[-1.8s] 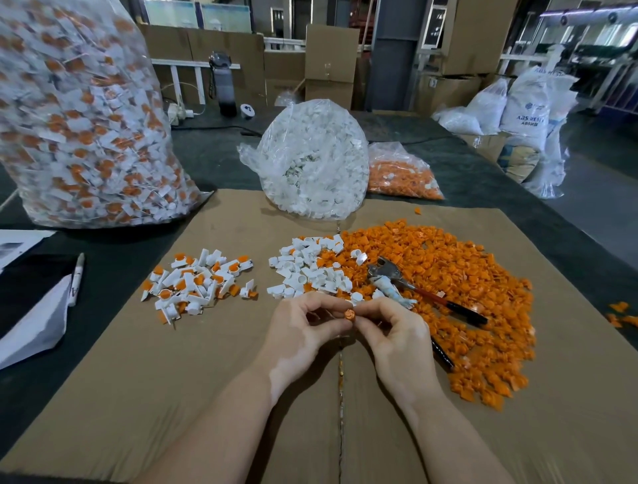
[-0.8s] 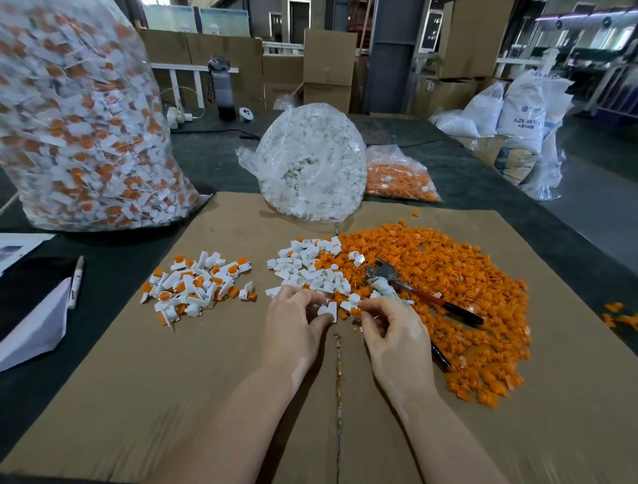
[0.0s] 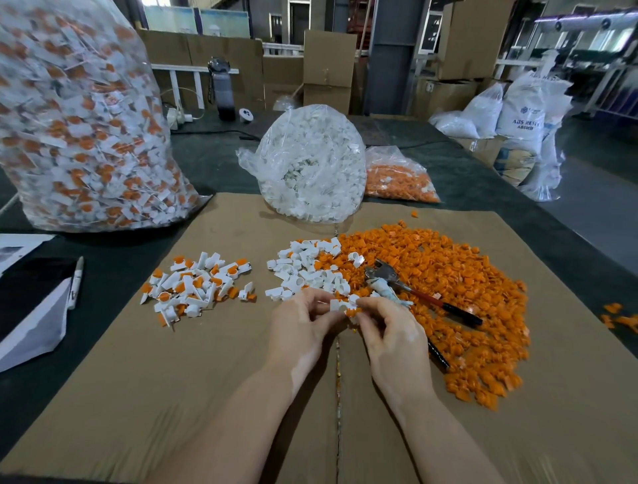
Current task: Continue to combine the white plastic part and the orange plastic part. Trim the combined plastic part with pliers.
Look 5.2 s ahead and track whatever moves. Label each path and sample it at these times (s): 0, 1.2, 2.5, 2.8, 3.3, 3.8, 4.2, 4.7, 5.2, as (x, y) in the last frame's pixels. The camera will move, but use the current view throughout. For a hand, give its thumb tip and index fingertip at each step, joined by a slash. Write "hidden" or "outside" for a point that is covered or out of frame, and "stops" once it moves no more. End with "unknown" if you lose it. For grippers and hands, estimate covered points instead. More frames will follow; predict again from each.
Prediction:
red and black handled pliers: (407, 297) (407, 297) (405, 298) (403, 300) (376, 317) (369, 320) (370, 322) (367, 323) (391, 310)
small orange plastic part: (352, 313) (346, 312) (346, 303) (336, 297) (331, 292) hidden hidden hidden hidden
small white plastic part: (337, 305) (341, 308) (339, 300) (329, 294) (323, 290) (318, 290) (320, 291) (317, 291) (325, 292)
left hand: (343, 310)/(335, 296) (336, 310)/(345, 298) (343, 301)/(343, 290) (336, 293)/(333, 286) (330, 292)/(327, 285) (323, 291)/(323, 285) (322, 292)/(322, 285) (322, 293)/(320, 287) (326, 292)/(325, 284)
right hand: (358, 313)/(355, 299) (353, 317)/(350, 299) (399, 310)/(420, 287) (393, 290)/(412, 282) (364, 322)/(383, 339) (359, 323)/(372, 337) (358, 326)/(373, 334) (351, 328)/(367, 338) (363, 309)/(394, 304)

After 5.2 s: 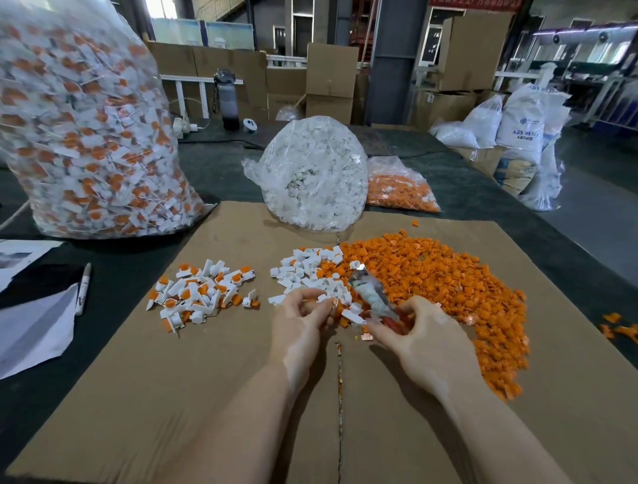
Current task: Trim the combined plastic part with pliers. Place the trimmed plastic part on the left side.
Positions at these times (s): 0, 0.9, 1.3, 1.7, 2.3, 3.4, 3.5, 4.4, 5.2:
red and black handled pliers: (392, 317) (412, 309) stops
small white plastic part: (327, 299) (346, 319) hidden hidden hidden (250, 296) stops
small white plastic part: hidden hidden hidden hidden (284, 306) (333, 320) (338, 321) (353, 326) (341, 310)
left hand: (328, 299)/(327, 292) (354, 330)/(355, 302) (331, 308)/(338, 296) (260, 296)/(252, 275) (289, 300)/(288, 296) (341, 318)/(340, 316) (339, 318)/(339, 317) (356, 318)/(361, 306) (340, 314)/(342, 307)
right hand: (364, 317)/(395, 312) (354, 322)/(353, 324) (357, 321)/(361, 322) (364, 324)/(365, 324) (358, 331)/(358, 312) (353, 331)/(356, 324) (356, 331)/(357, 324) (366, 312)/(362, 308) (356, 325)/(365, 335)

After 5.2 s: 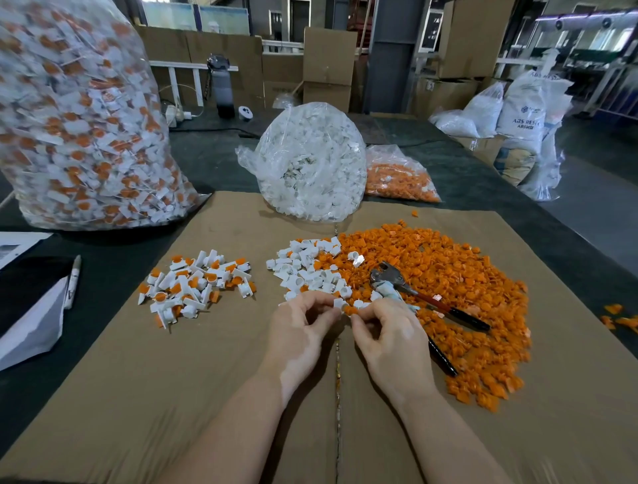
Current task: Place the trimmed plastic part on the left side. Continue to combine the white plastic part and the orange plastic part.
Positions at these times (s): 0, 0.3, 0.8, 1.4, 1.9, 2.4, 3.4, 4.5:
red and black handled pliers: (412, 301) (412, 301) (412, 301) (412, 301) (410, 303) (370, 314) (362, 320) (411, 300)
small white plastic part: (339, 303) (345, 312) (338, 308) (340, 305) (333, 293) (320, 284) (314, 286) (332, 308)
small orange plastic part: (350, 310) (353, 316) (345, 312) (347, 309) (339, 297) hidden hidden hidden
left hand: (338, 307)/(340, 300) (345, 314)/(348, 311) (334, 308)/(343, 297) (343, 308)/(344, 299) (336, 294)/(333, 285) (326, 286)/(324, 280) (318, 287)/(317, 281) (339, 322)/(344, 292)
right hand: (355, 318)/(364, 329) (355, 326)/(366, 337) (348, 319)/(345, 299) (347, 319)/(349, 299) (398, 306)/(426, 296) (359, 318)/(372, 340) (347, 313)/(360, 324) (342, 315)/(341, 315)

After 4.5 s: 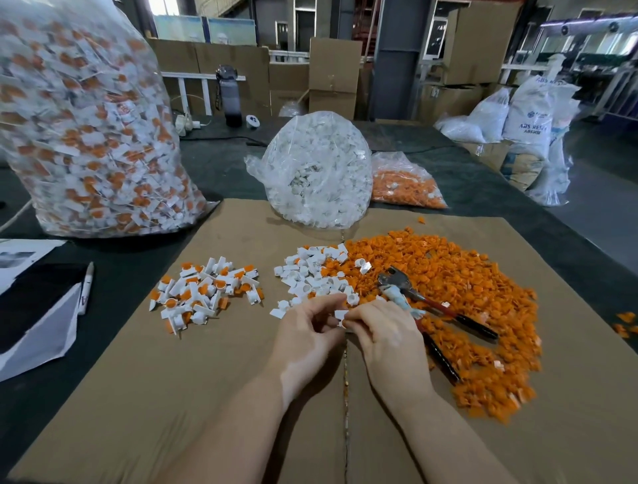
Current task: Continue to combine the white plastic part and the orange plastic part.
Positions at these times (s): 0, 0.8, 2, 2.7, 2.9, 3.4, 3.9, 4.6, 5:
small white plastic part: (340, 315) (341, 315) hidden (242, 302) stops
small orange plastic part: hidden (344, 320) hidden (250, 295) stops
left hand: (346, 329)/(351, 299) (349, 323)/(351, 299) (287, 301)/(284, 292) (348, 305)/(349, 291) (349, 309)/(351, 294) (352, 314)/(353, 308) (350, 317)/(352, 315) stops
right hand: (349, 322)/(348, 322) (354, 322)/(358, 321) (385, 336)/(391, 331) (374, 325)/(372, 310) (373, 322)/(370, 299) (372, 320)/(362, 305) (364, 317)/(362, 318) (358, 329)/(368, 339) (358, 326)/(368, 340)

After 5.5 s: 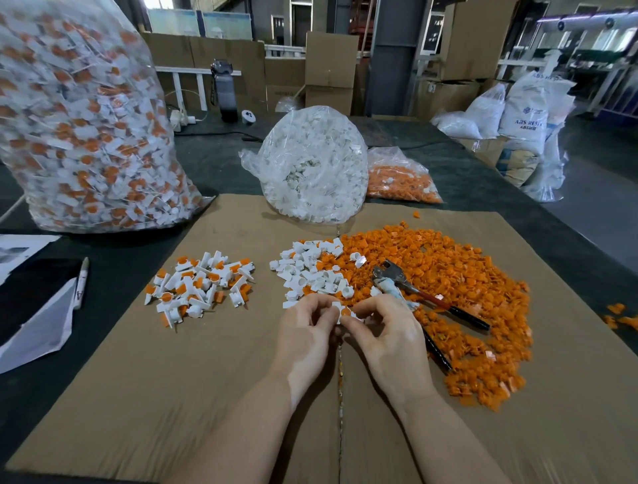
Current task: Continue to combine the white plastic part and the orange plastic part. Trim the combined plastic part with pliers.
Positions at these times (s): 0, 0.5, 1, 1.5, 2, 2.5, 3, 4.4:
red and black handled pliers: (412, 299) (412, 299) (411, 299) (401, 302) (375, 317) (369, 320) (393, 311) (411, 299)
small white plastic part: (340, 308) (340, 309) (334, 299) (329, 292) (325, 288) (320, 289) (324, 291) (342, 309)
small orange plastic part: (346, 312) (347, 311) (343, 302) (336, 295) hidden hidden hidden hidden
left hand: (336, 304)/(342, 302) (338, 306)/(345, 303) (340, 301)/(340, 302) (335, 293)/(334, 294) (328, 291)/(331, 289) (324, 292)/(329, 293) (327, 292)/(329, 284) (348, 320)/(354, 296)
right hand: (342, 317)/(351, 314) (348, 315)/(344, 296) (400, 298)/(425, 279) (393, 297)/(414, 299) (367, 328)/(383, 341) (348, 314)/(369, 330) (365, 309)/(394, 301) (351, 319)/(351, 315)

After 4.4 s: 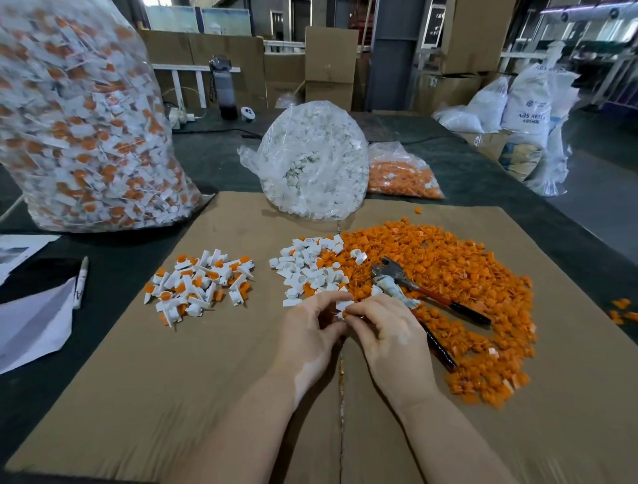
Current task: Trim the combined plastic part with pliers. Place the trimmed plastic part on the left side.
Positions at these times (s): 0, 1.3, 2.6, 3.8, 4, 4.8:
small orange plastic part: hidden hidden hidden (361, 303) (356, 306) (348, 307)
left hand: (349, 318)/(354, 293) (348, 314)/(342, 293) (292, 293)/(300, 273) (338, 295)/(343, 293) (345, 299)/(349, 300) (338, 301)/(343, 298)
right hand: (352, 317)/(351, 313) (359, 309)/(356, 303) (387, 330)/(387, 319) (364, 305)/(363, 301) (360, 310)/(365, 315) (352, 313)/(354, 300)

